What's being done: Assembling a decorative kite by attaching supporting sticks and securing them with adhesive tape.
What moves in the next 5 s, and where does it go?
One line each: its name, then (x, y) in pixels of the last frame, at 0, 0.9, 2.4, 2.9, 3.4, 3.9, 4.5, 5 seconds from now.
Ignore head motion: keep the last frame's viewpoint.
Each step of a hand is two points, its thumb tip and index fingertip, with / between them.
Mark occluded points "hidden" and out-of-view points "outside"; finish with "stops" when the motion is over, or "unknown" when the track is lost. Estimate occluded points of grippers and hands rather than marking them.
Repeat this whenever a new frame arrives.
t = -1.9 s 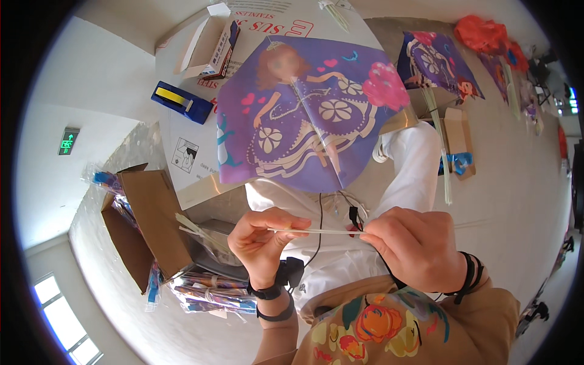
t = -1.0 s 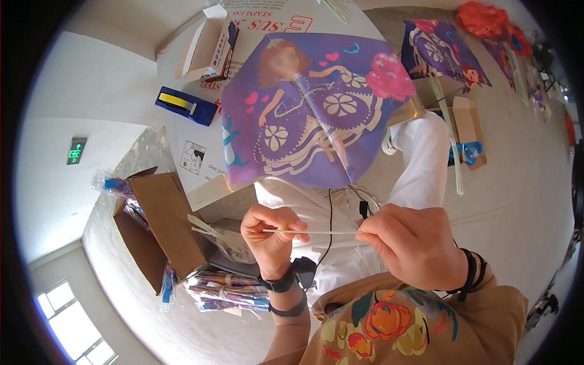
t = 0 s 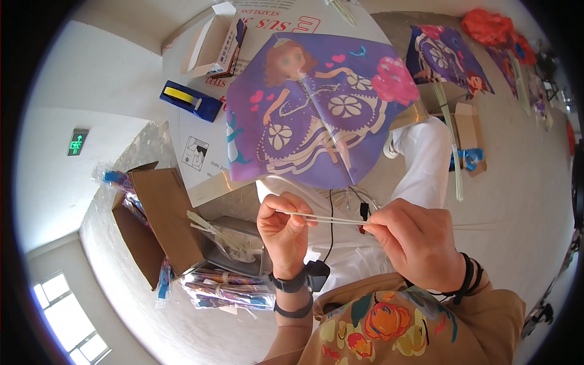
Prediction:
thin white stick with cross connector: (345, 223) (344, 228) (358, 230) (359, 230) (362, 230) (362, 227) (363, 230) (360, 215)
thin white stick: (339, 219) (339, 225) (351, 222) (352, 221) (353, 221) (353, 218) (354, 220) (353, 209)
left hand: (300, 217)/(290, 209) (300, 221)/(284, 220) (279, 229)/(276, 217) (291, 227)/(282, 218) (294, 223)/(283, 217) (301, 218)/(290, 216) (297, 214)/(291, 215) (304, 205)/(297, 203)
right hand: (371, 226)/(381, 224) (371, 236)/(378, 230) (372, 230)/(377, 227) (371, 230)/(377, 228) (377, 230)/(380, 229) (376, 227)/(381, 226) (376, 230)/(381, 227) (370, 218)/(373, 213)

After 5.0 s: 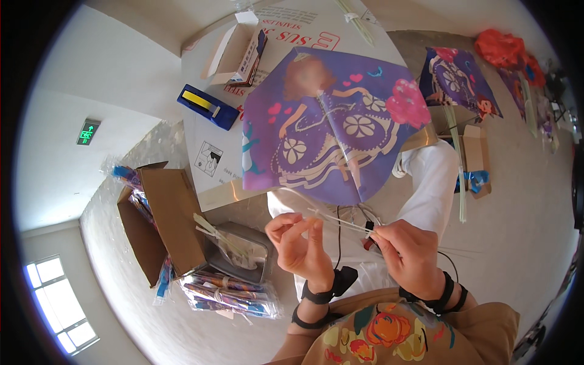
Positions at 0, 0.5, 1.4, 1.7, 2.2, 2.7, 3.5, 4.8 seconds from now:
purple princess kite sheet: (330, 122) (330, 122) (330, 122) (330, 125) (321, 141) (325, 135) (327, 133) hidden
thin white stick with cross connector: (369, 234) (355, 176) (383, 96) (390, 99) (371, 83) (376, 83) (371, 85) (382, 79)
thin white stick: (361, 227) (345, 180) (322, 104) (315, 105) (306, 112) stops
left hand: (316, 220)/(310, 219) (328, 177)/(319, 163) (284, 108)/(271, 102) (357, 134)/(350, 104) (332, 152)/(330, 129) (335, 107)/(338, 98) (335, 95)/(333, 73) unknown
right hand: (378, 237)/(381, 233) (366, 177)/(368, 176) (385, 102)/(387, 100) (385, 104)/(387, 98) (372, 87)/(370, 85) (366, 85)/(363, 80) (362, 88)/(358, 81) (378, 82)/(383, 78)

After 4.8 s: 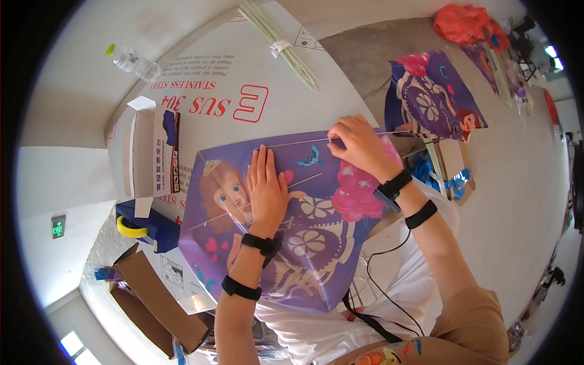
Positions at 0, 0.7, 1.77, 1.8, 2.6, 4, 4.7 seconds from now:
thin white stick with cross connector: (336, 138) (335, 139) (334, 139) (335, 139) (313, 151) (320, 154) (317, 154)
right hand: (331, 143)/(337, 138) (344, 143)/(346, 137) (349, 140)/(350, 137) (351, 139)/(352, 136) (333, 150)/(330, 147) (330, 155)/(331, 153) (332, 157)/(329, 151)

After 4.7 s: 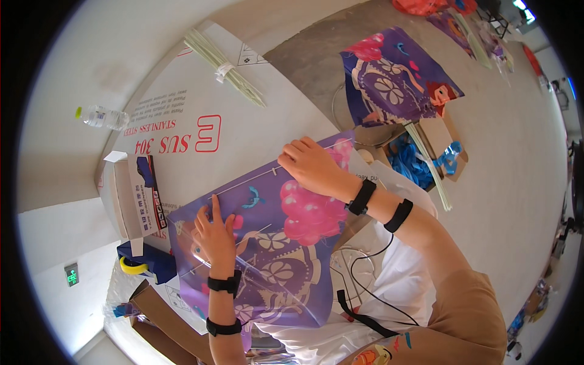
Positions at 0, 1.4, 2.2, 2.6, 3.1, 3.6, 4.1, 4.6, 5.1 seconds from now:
purple princess kite sheet: (260, 239) (257, 238) (259, 248) (260, 249) (259, 249) (260, 248) (260, 248) (260, 248) (257, 252)
thin white stick with cross connector: (278, 168) (268, 166) (267, 167) (267, 166) (268, 166) (266, 168) (266, 169) (265, 168) (278, 160)
left hand: (231, 216)/(214, 196) (225, 222)/(209, 204) (227, 221)/(211, 204) (228, 221)/(212, 204) (226, 222)/(212, 204) (226, 221)/(211, 203) (226, 222)/(212, 203) (228, 221)/(212, 203) (229, 246)/(201, 227)
right hand: (294, 168)/(289, 163) (298, 158)/(294, 152) (300, 154)/(296, 150) (302, 154)/(298, 149) (301, 154)/(297, 149) (271, 175)/(267, 168) (268, 174)/(266, 170) (271, 177)/(261, 166) (291, 207)/(278, 193)

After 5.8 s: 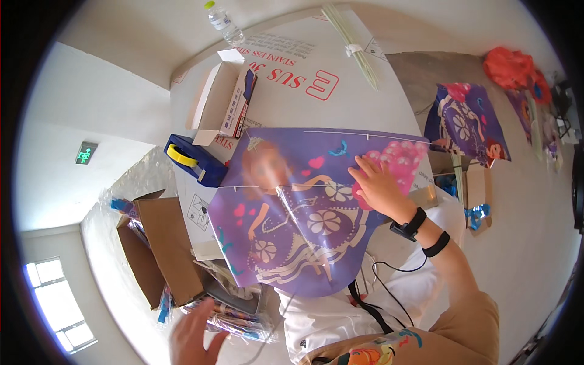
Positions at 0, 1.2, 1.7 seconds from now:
left hand: (223, 331)/(212, 304) (302, 168)/(302, 147) (301, 167)/(303, 147)
right hand: (360, 191)/(353, 169) (387, 146)/(387, 146) (388, 148)/(387, 146)

